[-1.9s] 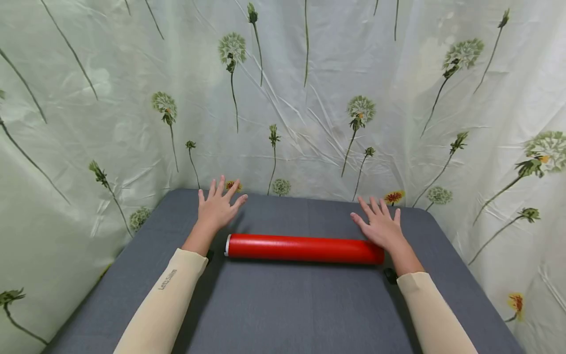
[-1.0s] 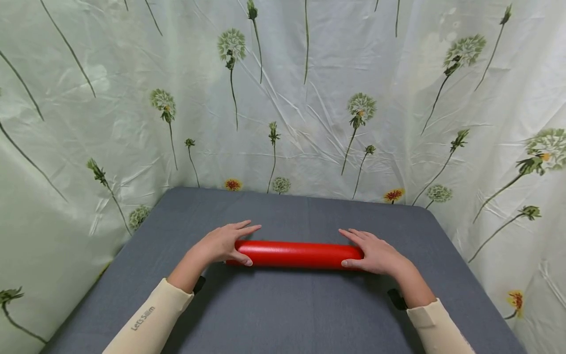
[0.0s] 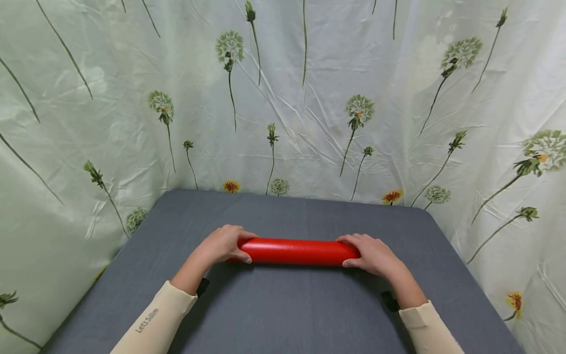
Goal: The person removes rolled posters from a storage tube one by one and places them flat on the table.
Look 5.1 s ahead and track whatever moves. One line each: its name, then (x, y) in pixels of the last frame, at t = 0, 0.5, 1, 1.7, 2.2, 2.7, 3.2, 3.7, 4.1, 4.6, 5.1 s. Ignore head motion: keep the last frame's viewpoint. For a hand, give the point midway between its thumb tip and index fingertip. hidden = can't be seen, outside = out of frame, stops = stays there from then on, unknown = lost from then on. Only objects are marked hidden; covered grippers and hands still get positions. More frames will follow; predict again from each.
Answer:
red storage tube: (302, 252) (301, 241) (298, 236) (299, 231) (300, 228) (301, 225) (302, 225) (301, 225) (302, 225) stops
left hand: (250, 252) (252, 241) (253, 239) (255, 238) (254, 236) (255, 235) stops
right hand: (339, 255) (336, 243) (335, 236) (333, 228) (333, 223) (332, 219) (332, 219) (327, 216) (314, 210) (295, 215) (281, 224)

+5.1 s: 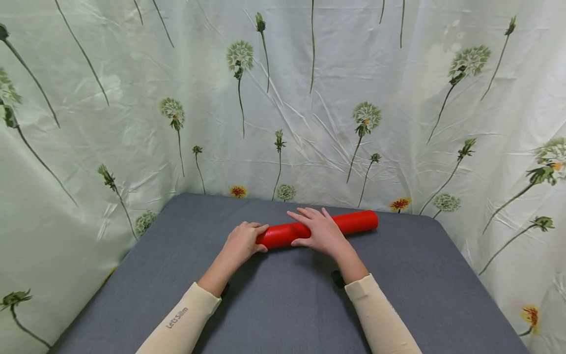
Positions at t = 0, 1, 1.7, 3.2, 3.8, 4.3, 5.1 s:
red storage tube: (313, 229) (322, 232) (322, 233) (335, 237) (340, 237) (343, 236) (347, 235)
right hand: (287, 229) (278, 241) (279, 239) (290, 239) (295, 239) (299, 238) (303, 238)

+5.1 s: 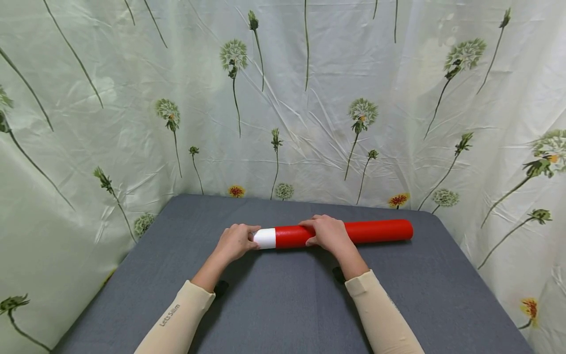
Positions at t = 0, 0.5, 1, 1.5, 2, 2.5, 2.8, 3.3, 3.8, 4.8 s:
red storage tube: (345, 233) (347, 233) (350, 232) (352, 232) (355, 232) (357, 232) (358, 232) (360, 230) stops
right hand: (301, 236) (303, 235) (306, 235) (309, 234) (311, 234) (313, 234) (315, 233) (317, 233) stops

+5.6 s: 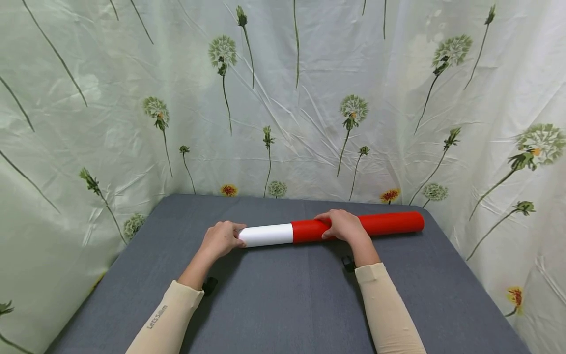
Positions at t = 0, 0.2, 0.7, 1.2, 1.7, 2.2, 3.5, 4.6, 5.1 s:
left hand: (242, 237) (241, 237) (240, 238) (240, 238) (239, 239) (236, 238) (227, 239) (222, 240) (218, 241)

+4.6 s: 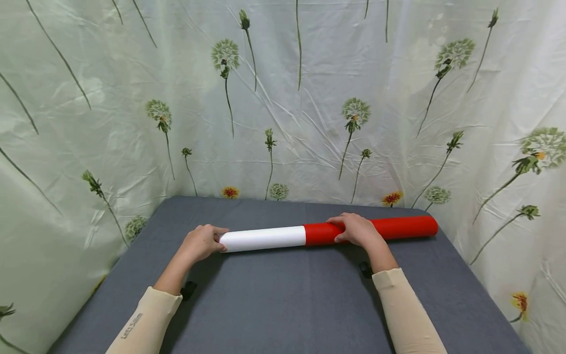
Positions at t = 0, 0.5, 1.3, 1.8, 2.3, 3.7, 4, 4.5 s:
white rolled poster: (262, 239) (260, 239) (257, 239) (257, 239) (257, 240) (249, 240) stops
left hand: (223, 242) (219, 243) (215, 243) (213, 243) (208, 243) (192, 245) (189, 245) (186, 245)

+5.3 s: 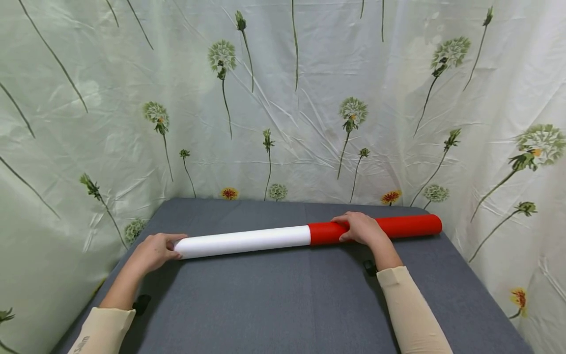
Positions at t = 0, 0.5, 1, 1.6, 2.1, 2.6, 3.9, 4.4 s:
red storage tube: (376, 229) (376, 229) (376, 228) (375, 230) (378, 234) (378, 237) (379, 242) (378, 242)
white rolled poster: (241, 242) (238, 243) (236, 246) (238, 253) (242, 257) (243, 258) stops
left hand: (179, 248) (172, 249) (167, 249) (171, 246) (177, 236) (182, 233) (184, 228) (184, 228)
right hand: (335, 232) (335, 232) (334, 232) (334, 232) (332, 231) (331, 231) (337, 230) (368, 232)

